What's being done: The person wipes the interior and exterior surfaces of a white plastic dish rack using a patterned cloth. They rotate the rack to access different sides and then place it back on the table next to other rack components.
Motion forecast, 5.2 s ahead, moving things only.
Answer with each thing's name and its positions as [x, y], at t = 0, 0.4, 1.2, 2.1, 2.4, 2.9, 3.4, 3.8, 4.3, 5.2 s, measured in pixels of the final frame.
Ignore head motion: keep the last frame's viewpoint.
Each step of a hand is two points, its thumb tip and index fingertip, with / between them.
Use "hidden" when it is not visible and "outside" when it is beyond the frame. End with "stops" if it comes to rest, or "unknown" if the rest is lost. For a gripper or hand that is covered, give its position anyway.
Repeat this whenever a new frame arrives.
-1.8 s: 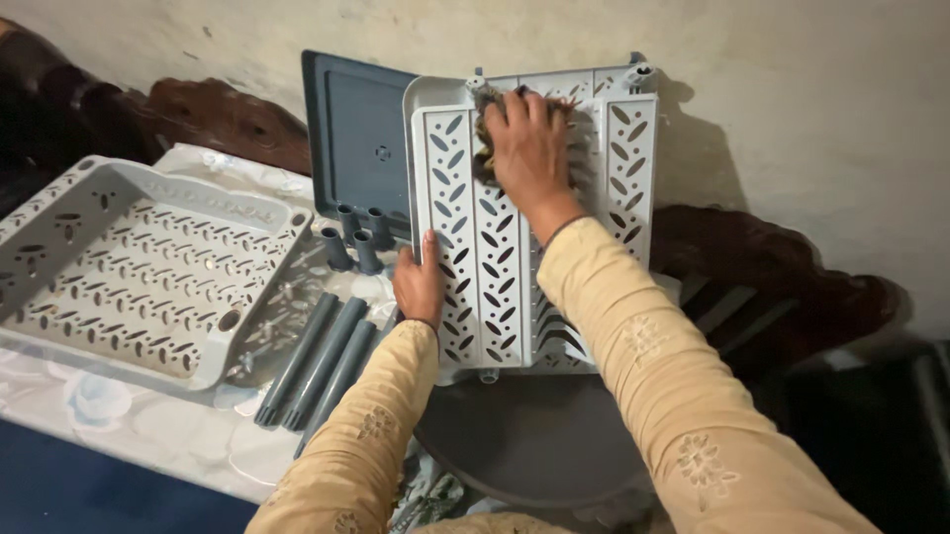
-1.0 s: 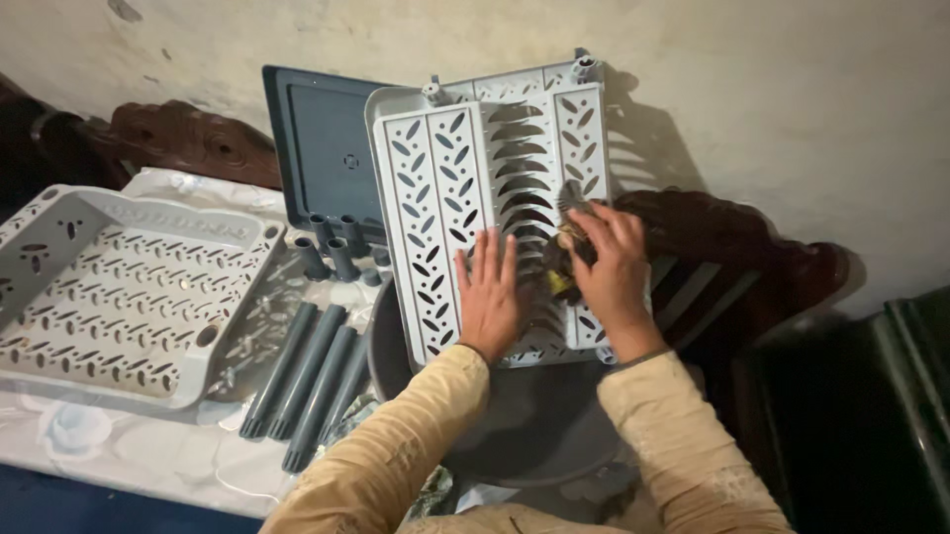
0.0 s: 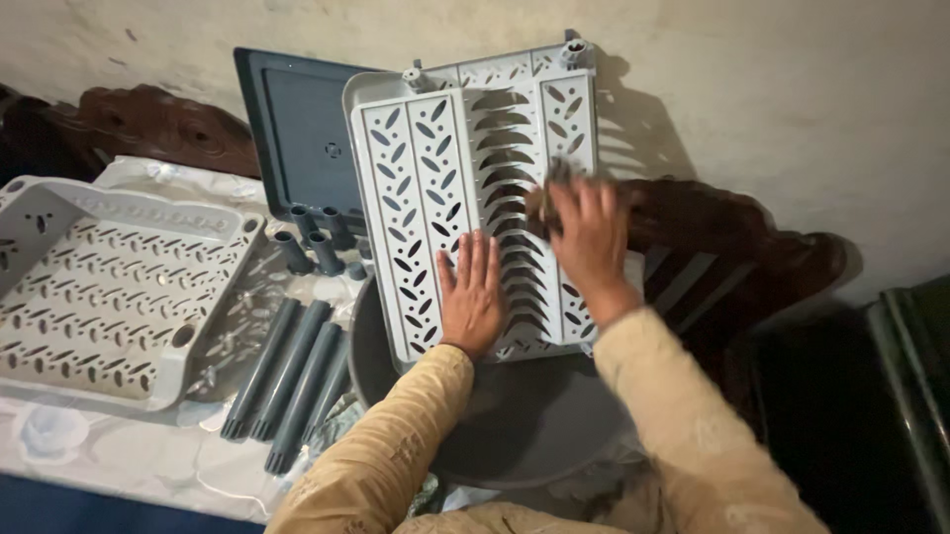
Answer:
brown and yellow patterned cloth: [561, 202] [563, 337] [520, 110] [543, 318] [558, 274] [580, 134] [592, 231] [592, 317] [526, 415] [516, 367]
left hand: [498, 286]/[489, 240] [504, 298]/[489, 244] [507, 350]/[478, 263] [516, 338]/[479, 261] [507, 332]/[477, 240] [503, 322]/[476, 228] [502, 326]/[474, 229] [502, 325]/[472, 231] [479, 305]/[467, 255] [495, 322]/[523, 347]
right hand: [547, 228]/[552, 188] [561, 352]/[558, 320] [500, 141]/[502, 112] [524, 345]/[521, 318] [559, 290]/[578, 274] [557, 116]/[602, 86] [591, 222]/[615, 208] [593, 309]/[615, 292] [546, 411]/[540, 384] [505, 326]/[514, 331]

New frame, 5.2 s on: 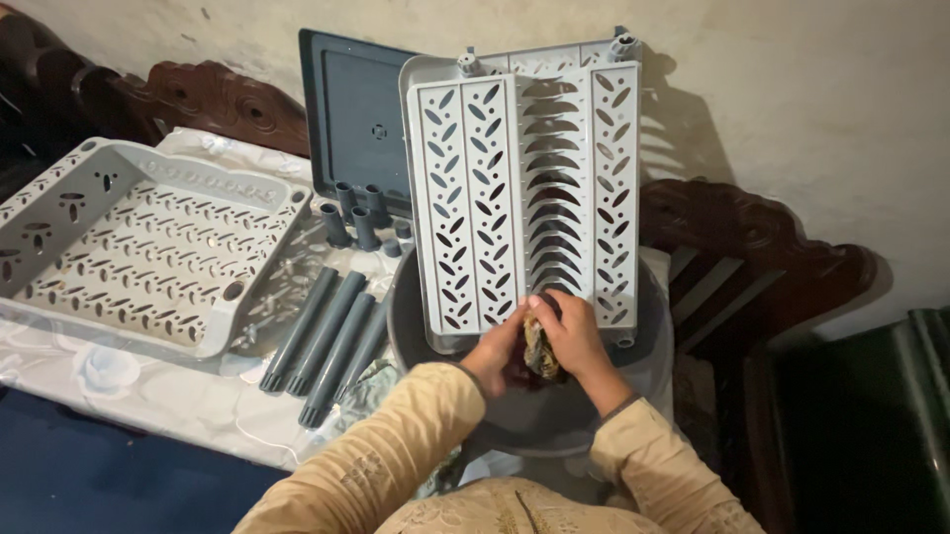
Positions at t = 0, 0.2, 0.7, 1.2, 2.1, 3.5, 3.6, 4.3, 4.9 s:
white plastic dish rack with curved plate slots: [522, 197] [522, 197] [522, 197] [522, 197] [525, 189] [534, 210] [536, 208] [522, 206] [562, 209]
brown and yellow patterned cloth: [539, 344] [534, 349] [538, 346] [549, 352] [579, 331] [573, 313] [574, 311] [594, 318] [583, 55]
left hand: [521, 301]/[545, 328] [520, 301]/[559, 329] [518, 326]/[530, 335] [538, 318]/[540, 327] [566, 246]/[554, 257] [449, 116]/[447, 103] [444, 106]/[440, 92] [393, 28]/[401, 49] [398, 44]/[422, 96]
right hand: [532, 302]/[539, 309] [531, 314]/[534, 309] [527, 337]/[536, 328] [562, 325]/[550, 337] [614, 291]/[602, 302] [615, 273]/[596, 279] [615, 271]/[595, 279] [640, 272]/[622, 274] [568, 75]/[587, 40]

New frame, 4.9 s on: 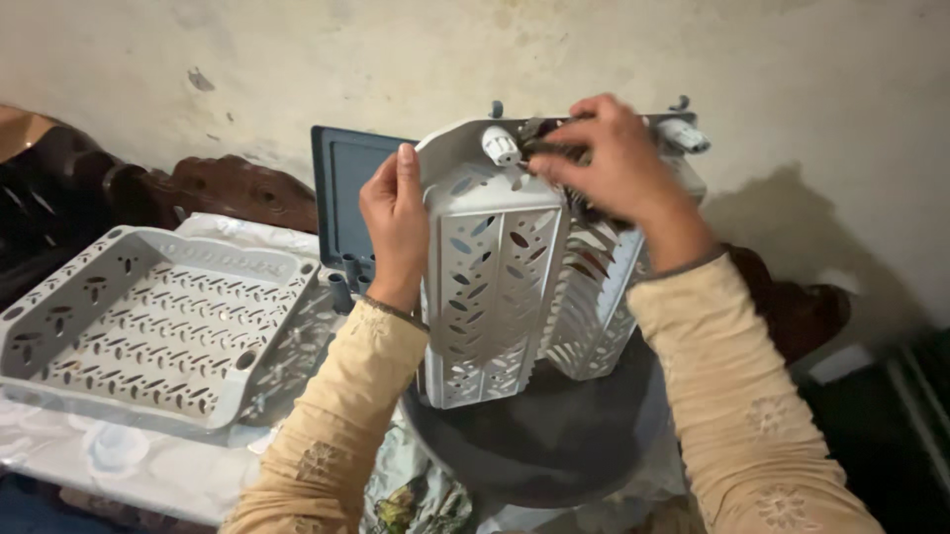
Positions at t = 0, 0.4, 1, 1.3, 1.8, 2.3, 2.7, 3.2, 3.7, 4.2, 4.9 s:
white plastic dish rack with curved plate slots: [542, 267] [539, 266] [542, 264] [539, 266] [538, 263] [541, 262] [535, 263] [527, 260] [511, 251] [531, 260] [542, 262]
brown and yellow patterned cloth: [549, 148] [538, 155] [540, 145] [585, 155] [544, 149] [525, 163] [481, 174] [481, 178] [551, 169] [516, 147] [524, 192]
left hand: [406, 147]/[424, 182] [421, 157]/[429, 166] [420, 155]/[427, 165] [410, 161]/[421, 174] [397, 160]/[411, 188] [388, 167]/[419, 191] [366, 173]/[410, 171] [354, 181]/[405, 169] [327, 181]/[389, 170] [357, 174]/[406, 167] [445, 165]/[434, 161]
right hand: [538, 163]/[552, 137] [556, 170]/[555, 143] [564, 148]/[562, 131] [602, 170]/[588, 151] [573, 166]/[546, 157] [435, 186]/[444, 187] [433, 207]/[419, 206] [425, 216]/[404, 210] [570, 191]/[537, 179] [436, 194]/[441, 194] [567, 195]/[543, 191]

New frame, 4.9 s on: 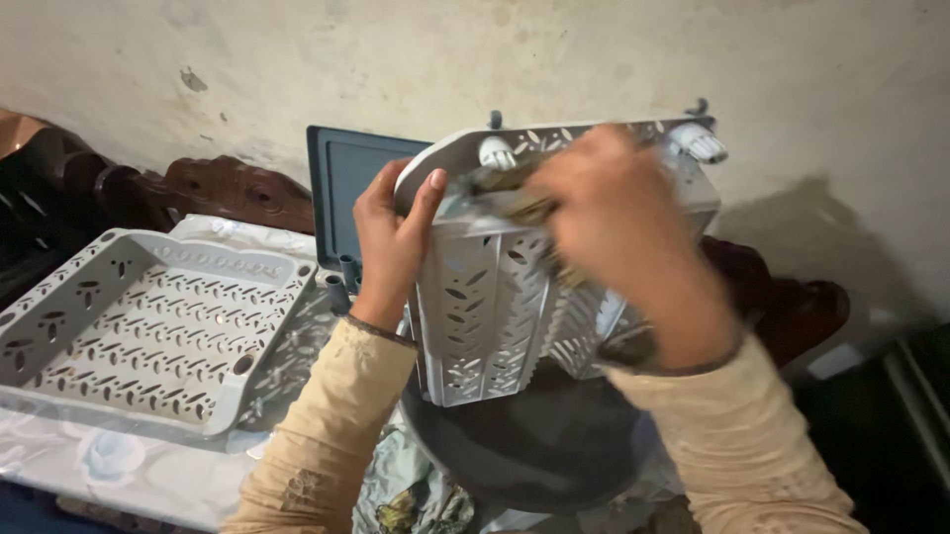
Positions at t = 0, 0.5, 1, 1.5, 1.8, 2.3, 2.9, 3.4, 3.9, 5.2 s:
white plastic dish rack with curved plate slots: [543, 267] [556, 274] [554, 266] [548, 268] [554, 277] [558, 273] [557, 269] [546, 247] [508, 262] [498, 266]
brown and yellow patterned cloth: [522, 200] [556, 174] [636, 160] [568, 156] [617, 183] [521, 202] [673, 193] [749, 205] [680, 201] [588, 270]
left hand: [440, 175]/[429, 170] [449, 171]/[451, 162] [438, 160]/[440, 158] [439, 169]/[444, 163] [445, 185]/[446, 168] [440, 181]/[447, 175] [432, 172]/[433, 164] [365, 188]/[377, 184] [329, 210]/[346, 204] [486, 92]/[492, 116]
right hand: [567, 202]/[542, 198] [579, 191]/[558, 180] [644, 177]/[633, 180] [577, 181]/[561, 177] [553, 213]/[558, 219] [493, 261]/[474, 245] [695, 181]/[684, 171] [752, 165]/[743, 147] [669, 170]/[652, 140] [591, 268]/[594, 234]

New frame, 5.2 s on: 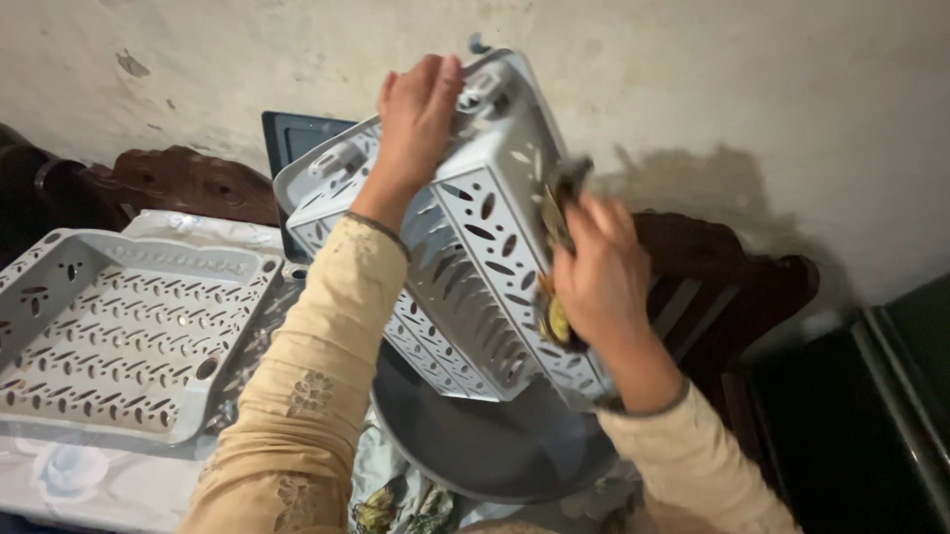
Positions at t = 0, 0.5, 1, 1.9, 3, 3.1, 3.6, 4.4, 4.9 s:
white plastic dish rack with curved plate slots: [472, 245] [447, 239] [434, 246] [419, 246] [492, 248] [498, 247] [483, 247] [494, 210] [600, 151]
brown and yellow patterned cloth: [563, 245] [558, 297] [559, 307] [620, 323] [683, 275] [686, 277] [615, 232] [715, 250] [852, 103]
left hand: [448, 59]/[459, 86] [365, 63]/[391, 80] [368, 69]/[383, 88] [354, 77]/[352, 88] [339, 163]/[345, 166] [344, 160]/[349, 163] [363, 124]/[333, 93] [618, 183]/[560, 168] outside/[501, 56]
right hand: [566, 243]/[568, 207] [557, 300]/[566, 264] [559, 300]/[566, 272] [632, 292]/[639, 288] [712, 238]/[705, 236] [712, 238]/[707, 234] [601, 196]/[617, 193] [746, 212]/[751, 212] [940, 65]/[916, 65]

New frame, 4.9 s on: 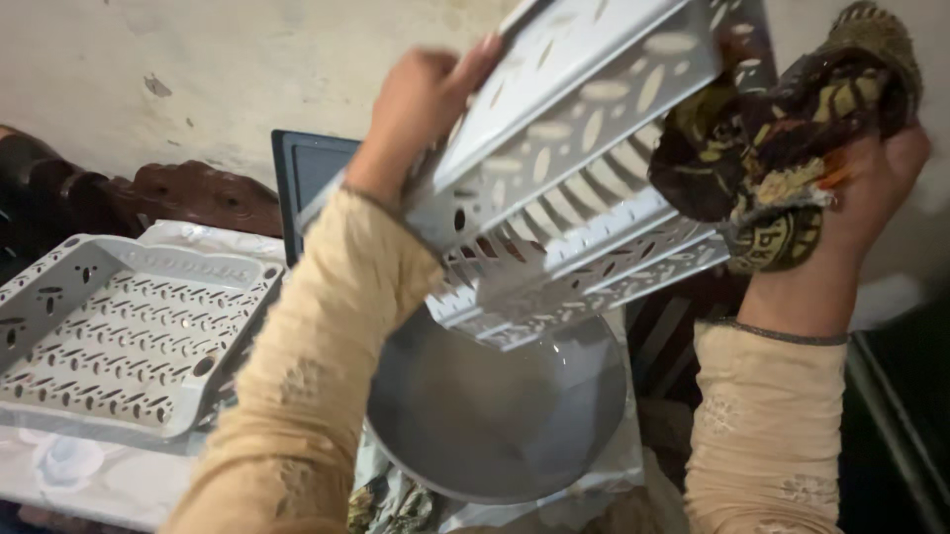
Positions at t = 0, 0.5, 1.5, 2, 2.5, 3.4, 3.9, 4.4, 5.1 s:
white plastic dish rack with curved plate slots: [557, 178] [539, 242] [522, 247] [520, 243] [523, 247] [498, 241] [498, 243] [491, 248] [490, 253]
brown and yellow patterned cloth: [779, 141] [555, 165] [631, 265] [651, 240] [497, 268] [452, 377] [445, 186] [480, 297] [485, 426]
left hand: [492, 42]/[471, 93] [423, 226]/[428, 244] [408, 114]/[419, 168] [401, 123]/[415, 168] [391, 124]/[410, 169] [353, 132]/[384, 173] [350, 136]/[378, 180] stops
right hand: [849, 109]/[831, 108] [557, 143]/[561, 115] [630, 209]/[651, 215] [656, 190]/[672, 208] [493, 214]/[511, 217] [456, 354]/[435, 331] [388, 225]/[435, 163] [421, 340]/[469, 298] [476, 458]/[485, 420]

